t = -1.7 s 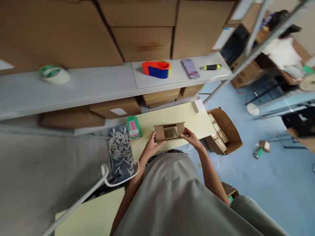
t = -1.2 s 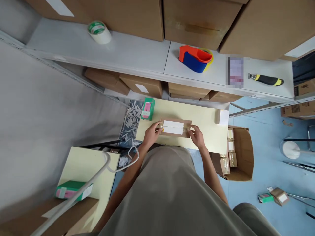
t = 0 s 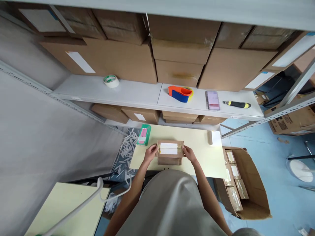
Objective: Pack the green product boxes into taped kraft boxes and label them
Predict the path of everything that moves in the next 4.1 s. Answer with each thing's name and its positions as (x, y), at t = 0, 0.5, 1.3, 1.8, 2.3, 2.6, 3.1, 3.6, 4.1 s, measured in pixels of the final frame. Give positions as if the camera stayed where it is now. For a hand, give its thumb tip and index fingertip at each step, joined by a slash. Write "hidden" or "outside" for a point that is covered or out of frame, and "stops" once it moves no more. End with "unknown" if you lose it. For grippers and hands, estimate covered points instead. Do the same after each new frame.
orange and blue tape dispenser: (180, 94) (180, 94) (180, 94) (179, 93) (173, 113) (172, 144) (172, 154) (173, 160) (175, 161)
left hand: (159, 147)/(158, 146) (159, 149)/(158, 148) (160, 146)/(159, 144) (177, 116)/(177, 108) (170, 139)/(169, 135) (169, 155)/(168, 153) (162, 153)/(162, 149) (165, 151)/(165, 152) (158, 154)/(159, 156)
right hand: (182, 146)/(180, 148) (182, 147)/(180, 147) (179, 144)/(179, 143) (180, 98)/(180, 93) (175, 121)/(177, 117) (171, 153)/(173, 149) (171, 163)/(171, 157) (174, 168)/(177, 163) (174, 164)/(180, 164)

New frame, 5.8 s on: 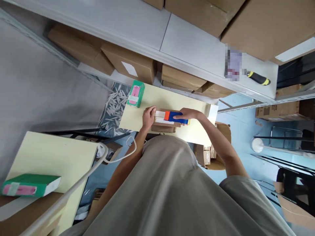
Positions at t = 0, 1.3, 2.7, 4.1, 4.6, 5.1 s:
small kraft cardboard box: (164, 121) (166, 120) (165, 120) (168, 114) (169, 117) (167, 121)
orange and blue tape dispenser: (177, 117) hidden (202, 56) stops

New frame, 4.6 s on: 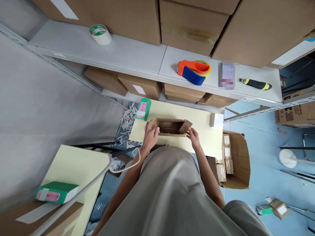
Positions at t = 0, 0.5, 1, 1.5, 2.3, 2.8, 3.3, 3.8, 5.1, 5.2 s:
small kraft cardboard box: (171, 128) (170, 131) (140, 146) (75, 199) (67, 204) (63, 207) (61, 209) (56, 214) (27, 229) (27, 229)
clear plastic bag: hidden hidden hidden hidden hidden hidden outside outside (26, 224) (37, 216)
left hand: (159, 129)/(160, 131) (162, 138)/(158, 126) (136, 156)/(128, 145) (84, 207)/(66, 204) outside outside outside outside outside outside
right hand: (189, 127)/(186, 129) (182, 132)/(182, 130) (154, 142)/(155, 142) (89, 182)/(100, 175) (75, 187)/(83, 179) (62, 190)/(73, 181) (45, 205)/(57, 196) (42, 211)/(58, 200) (46, 191)/(57, 176) (58, 189)/(62, 174)

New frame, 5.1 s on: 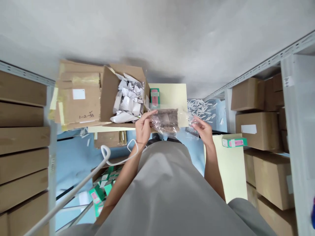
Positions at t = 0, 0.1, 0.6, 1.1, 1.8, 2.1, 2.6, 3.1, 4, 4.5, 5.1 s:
small kraft cardboard box: (164, 121) (164, 121) (164, 121) (164, 121) (164, 121) (164, 121) (161, 123) (191, 150) (232, 176) (231, 174) (228, 172)
green product box with pink picture: (235, 142) (235, 142) (235, 142) (235, 142) (235, 142) (235, 142) (235, 142) (235, 142) (235, 142) (236, 140) (251, 151)
clear plastic bag: (172, 122) (173, 122) (174, 120) (165, 118) (164, 120) (163, 121) (165, 121) (189, 147) (228, 173) (232, 174) (232, 174)
left hand: (150, 114)/(154, 109) (155, 117)/(158, 112) (156, 124)/(157, 123) (151, 121)/(152, 116) (159, 119)/(161, 117) (158, 122)/(159, 124) (158, 126)/(160, 121) (179, 139)/(183, 135) (224, 162)/(229, 157) (229, 146)/(230, 138) (241, 155)/(246, 146)
right hand: (193, 124)/(192, 116) (190, 126)/(192, 117) (189, 122)/(188, 119) (175, 119)/(172, 114) (170, 118)/(168, 115) (168, 121)/(168, 118) (178, 123)/(179, 122) (197, 158)/(198, 159) (226, 183)/(224, 183) (230, 184)/(228, 184) (249, 198)/(246, 194)

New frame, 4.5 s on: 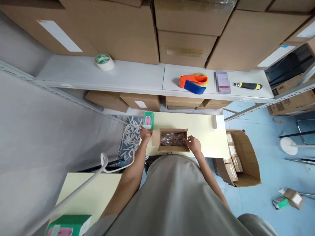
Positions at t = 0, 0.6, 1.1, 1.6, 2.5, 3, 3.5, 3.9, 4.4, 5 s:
small kraft cardboard box: (173, 140) (173, 140) (173, 140) (173, 140) (145, 162) (100, 222) (102, 219) (102, 222) stops
green product box with pink picture: (148, 121) (148, 120) (173, 139) (173, 140) (147, 159) (109, 211) (104, 217) stops
left hand: (151, 131)/(144, 127) (148, 136)/(140, 127) (162, 144)/(166, 133) (163, 144)/(167, 135) (123, 178)/(119, 171) outside outside outside outside outside
right hand: (186, 139)/(187, 139) (188, 137)/(188, 135) (184, 145)/(181, 132) (183, 144)/(181, 134) (160, 151)/(160, 151) (109, 194)/(113, 192) (100, 202)/(104, 197) (101, 204)/(104, 199) (100, 204)/(103, 200) (97, 203)/(101, 199)

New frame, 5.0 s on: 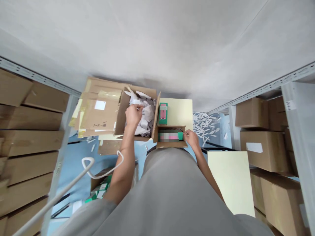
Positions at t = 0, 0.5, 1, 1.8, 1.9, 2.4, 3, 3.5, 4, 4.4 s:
clear plastic bag: (141, 108) (141, 111) (142, 113) (182, 128) (182, 131) (172, 133) (171, 134) (171, 134) (171, 135) (172, 137)
left hand: (142, 108)/(143, 108) (134, 112)/(133, 108) (128, 122)/(123, 116) (172, 129)/(168, 124) (169, 131)/(167, 128) (159, 140)/(161, 133) (163, 138)/(167, 129) (165, 135)/(167, 134) (166, 142)/(167, 135) (169, 141)/(168, 135)
right hand: (185, 133)/(184, 133) (185, 132)/(184, 132) (180, 126)/(179, 126) (202, 132)/(198, 134) (201, 134)/(198, 137) (183, 132)/(182, 135) (177, 138)/(175, 129) (176, 137)/(174, 132) (181, 131)/(185, 129) (184, 136)/(184, 136)

